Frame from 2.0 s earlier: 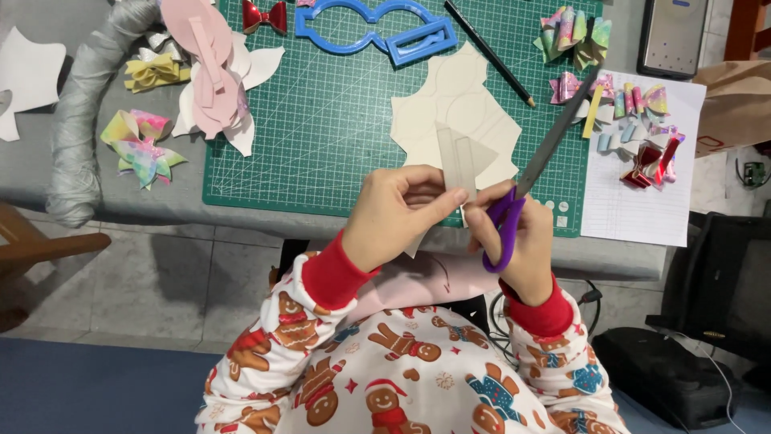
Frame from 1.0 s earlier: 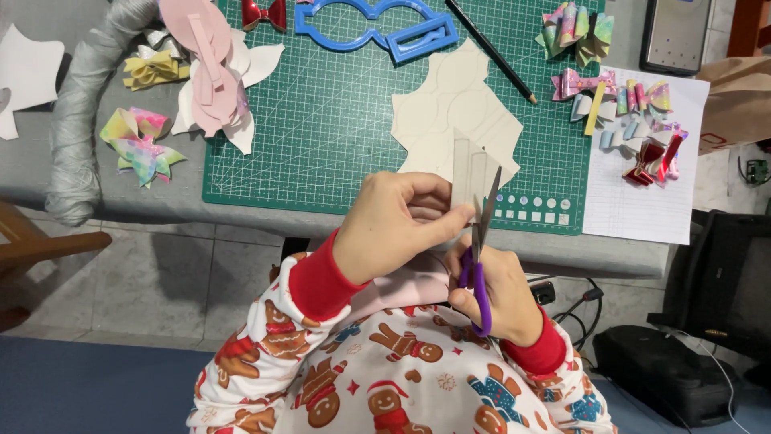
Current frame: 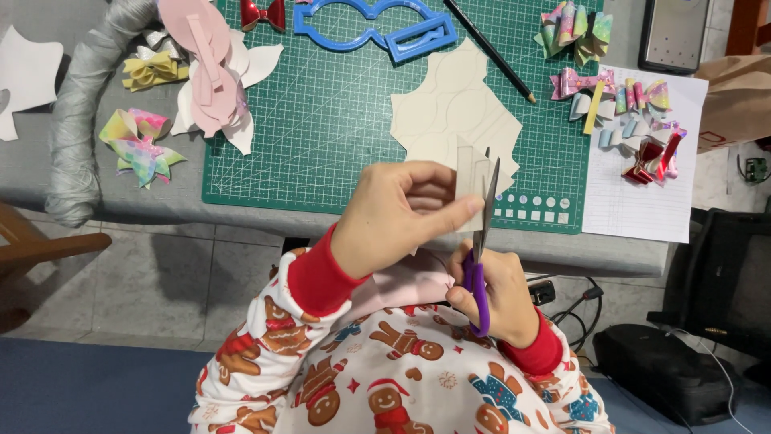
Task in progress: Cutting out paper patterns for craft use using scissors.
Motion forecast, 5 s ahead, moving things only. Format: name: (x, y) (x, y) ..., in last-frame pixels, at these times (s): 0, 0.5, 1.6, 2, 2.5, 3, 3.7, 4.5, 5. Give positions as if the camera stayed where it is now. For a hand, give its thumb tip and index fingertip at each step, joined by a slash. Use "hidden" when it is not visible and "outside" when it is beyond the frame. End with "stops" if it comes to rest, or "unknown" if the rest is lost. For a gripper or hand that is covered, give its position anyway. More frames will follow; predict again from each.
purple-handled scissors: (478, 244) (478, 244) (476, 245) (478, 243) (476, 246) (545, 199) (543, 202) (557, 197) (475, 253)
cream and yellow pattern piece: (471, 186) (469, 188) (465, 201) (467, 205) (462, 209) (422, 194) (445, 208) (450, 203) (441, 201)
left hand: (469, 206)/(464, 196) (465, 199)/(460, 196) (466, 196)/(465, 190) (466, 200)/(465, 196) (463, 203)/(462, 198) (430, 182)/(426, 179) (448, 210)/(443, 204) (457, 212)/(455, 206) (458, 206)/(457, 198)
right hand: (442, 291)/(458, 283) (440, 295)/(459, 285) (437, 288)/(455, 281) (437, 288)/(455, 281) (439, 287)/(459, 293) (502, 214)/(509, 222) (481, 223)/(497, 229) (477, 213)/(507, 218) (447, 317)/(444, 286)

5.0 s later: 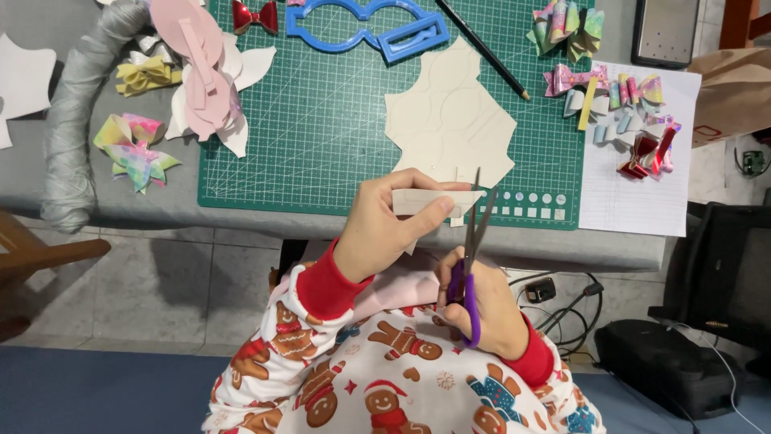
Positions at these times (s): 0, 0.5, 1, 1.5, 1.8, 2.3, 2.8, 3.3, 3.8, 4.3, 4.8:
purple-handled scissors: (470, 253) (470, 245) (471, 245) (485, 244) (490, 232) (459, 249) (460, 244) (460, 246) (467, 245) (466, 251) (468, 254)
cream and yellow pattern piece: (434, 203) (436, 210) (436, 211) (431, 215) (431, 212) (429, 210) (426, 211) (426, 211) (436, 205) (451, 176) (459, 188)
left hand: (451, 207)/(450, 199) (452, 214)/(449, 212) (450, 214)/(447, 214) (447, 216)/(448, 215) (445, 213)/(446, 210) (444, 211)/(445, 209) (445, 212)/(445, 212) (445, 212)/(446, 212) (458, 223)/(456, 220) (443, 207)/(441, 203) (446, 216)/(442, 213)
right hand: (443, 318)/(441, 287) (438, 302)/(446, 286) (436, 299)/(449, 290) (440, 284)/(451, 283) (460, 289)/(448, 262) (431, 313)/(437, 280) (431, 305)/(440, 282) (428, 302)/(442, 285) (432, 295)/(444, 285) (442, 309)/(454, 287) (445, 309)/(460, 291)

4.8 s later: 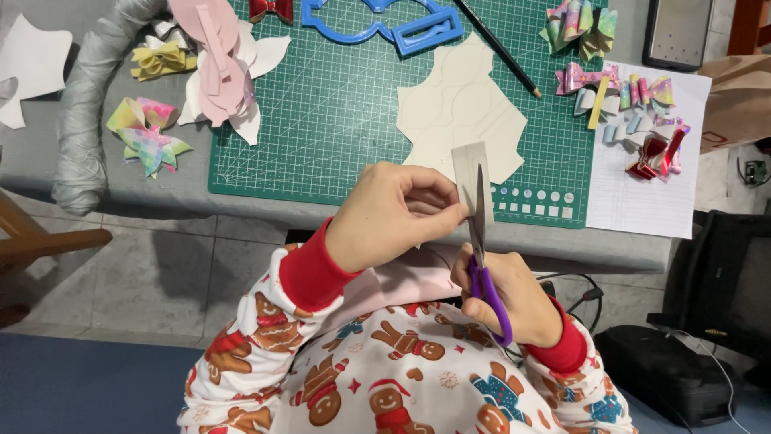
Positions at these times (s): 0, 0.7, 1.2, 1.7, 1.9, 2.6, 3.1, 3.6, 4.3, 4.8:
cream and yellow pattern piece: (473, 183) (473, 186) (475, 184) (476, 191) (476, 191) (476, 190) (477, 200) (476, 200) (474, 208) (472, 210)
left hand: (460, 211)/(455, 209) (459, 212)/(455, 212) (459, 205)/(456, 202) (460, 204)/(456, 205) (459, 204)/(455, 205) (459, 204)/(457, 205) (461, 199)/(458, 200) (461, 199)/(457, 200) (457, 192)/(459, 190) (457, 190)/(459, 190)

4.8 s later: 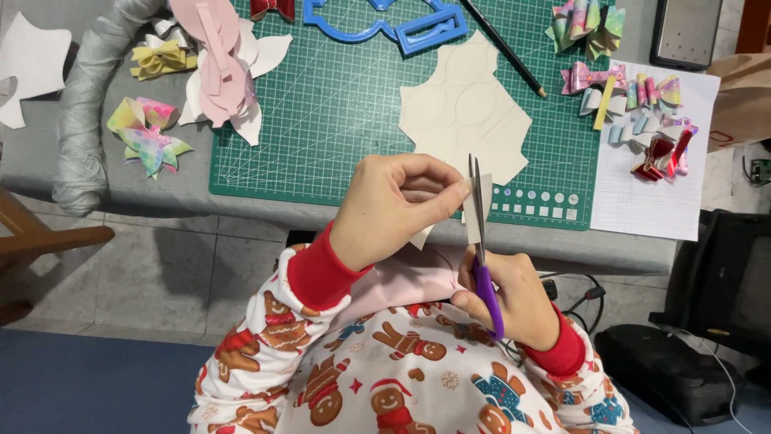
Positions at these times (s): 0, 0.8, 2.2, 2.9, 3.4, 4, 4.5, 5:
purple-handled scissors: (479, 248) (469, 229) (551, 192) (551, 192) (551, 192) (541, 194) (561, 204) (603, 207)
cream and yellow pattern piece: (473, 211) (460, 203) (497, 249) (664, 156) (642, 145) stops
left hand: (459, 191)/(461, 191) (444, 181)/(447, 179) (487, 237)/(490, 232) (405, 223)/(409, 203) (340, 238)/(346, 221) (442, 207)/(446, 173) (451, 202)/(441, 205) (460, 174)/(449, 173)
right hand: (447, 295)/(469, 289) (440, 265)/(458, 272) (521, 245)/(522, 225) (658, 162)/(691, 148) (692, 173)/(714, 182) (551, 243)/(560, 203) (549, 254)/(570, 200) (540, 233)/(557, 218)

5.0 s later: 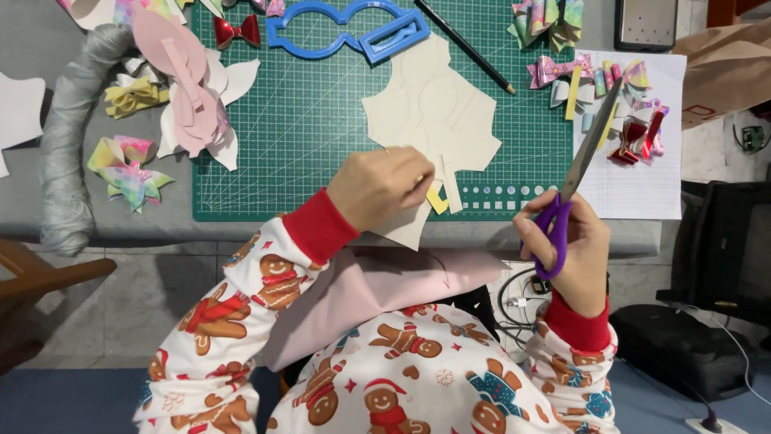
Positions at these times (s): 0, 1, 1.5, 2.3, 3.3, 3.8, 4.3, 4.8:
purple-handled scissors: (567, 190) (515, 179) (526, 167) (457, 239) stops
narrow cream and yellow strip: (431, 188) (454, 181) (471, 165) (459, 157) stops
left hand: (430, 174)/(420, 174) (451, 170)/(455, 166) (454, 194)/(454, 190) (449, 186)/(449, 184) (450, 195)/(451, 192) (452, 195)/(452, 194) (452, 196)/(453, 195) (454, 190)/(453, 185)
right hand: (516, 222)/(532, 206) (462, 205)/(485, 198) (465, 192)/(492, 186) (427, 291)/(439, 268) (430, 291)/(445, 272) (430, 291)/(446, 275) stops

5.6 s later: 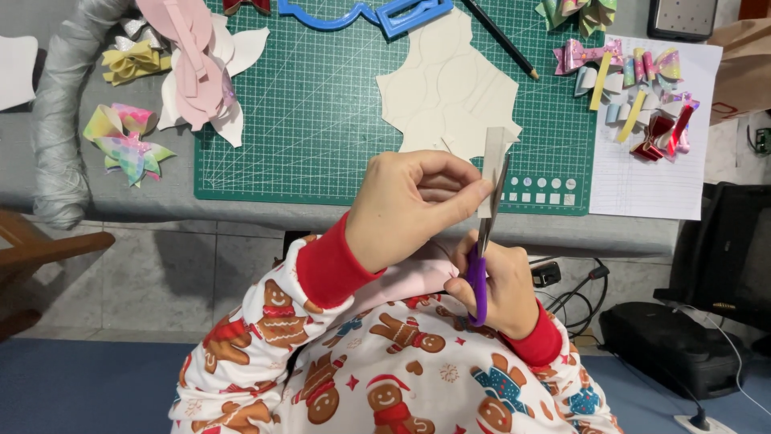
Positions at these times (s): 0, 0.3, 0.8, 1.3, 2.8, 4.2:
purple-handled scissors: (483, 235) (484, 235) (482, 236) (483, 239) (484, 233) (545, 181)
narrow cream and yellow strip: (492, 170) (493, 170) (486, 180) (491, 191) (484, 206) (431, 181)
left hand: (482, 191)/(478, 188) (481, 192)/(479, 188) (480, 179)/(477, 176) (483, 189)/(480, 185) (479, 176)/(481, 171) (423, 179)/(424, 173)
right hand: (440, 284)/(460, 274) (439, 284)/(462, 275) (439, 285)/(460, 276) (441, 284)/(461, 274) (439, 277)/(459, 272) (550, 232)/(566, 185)

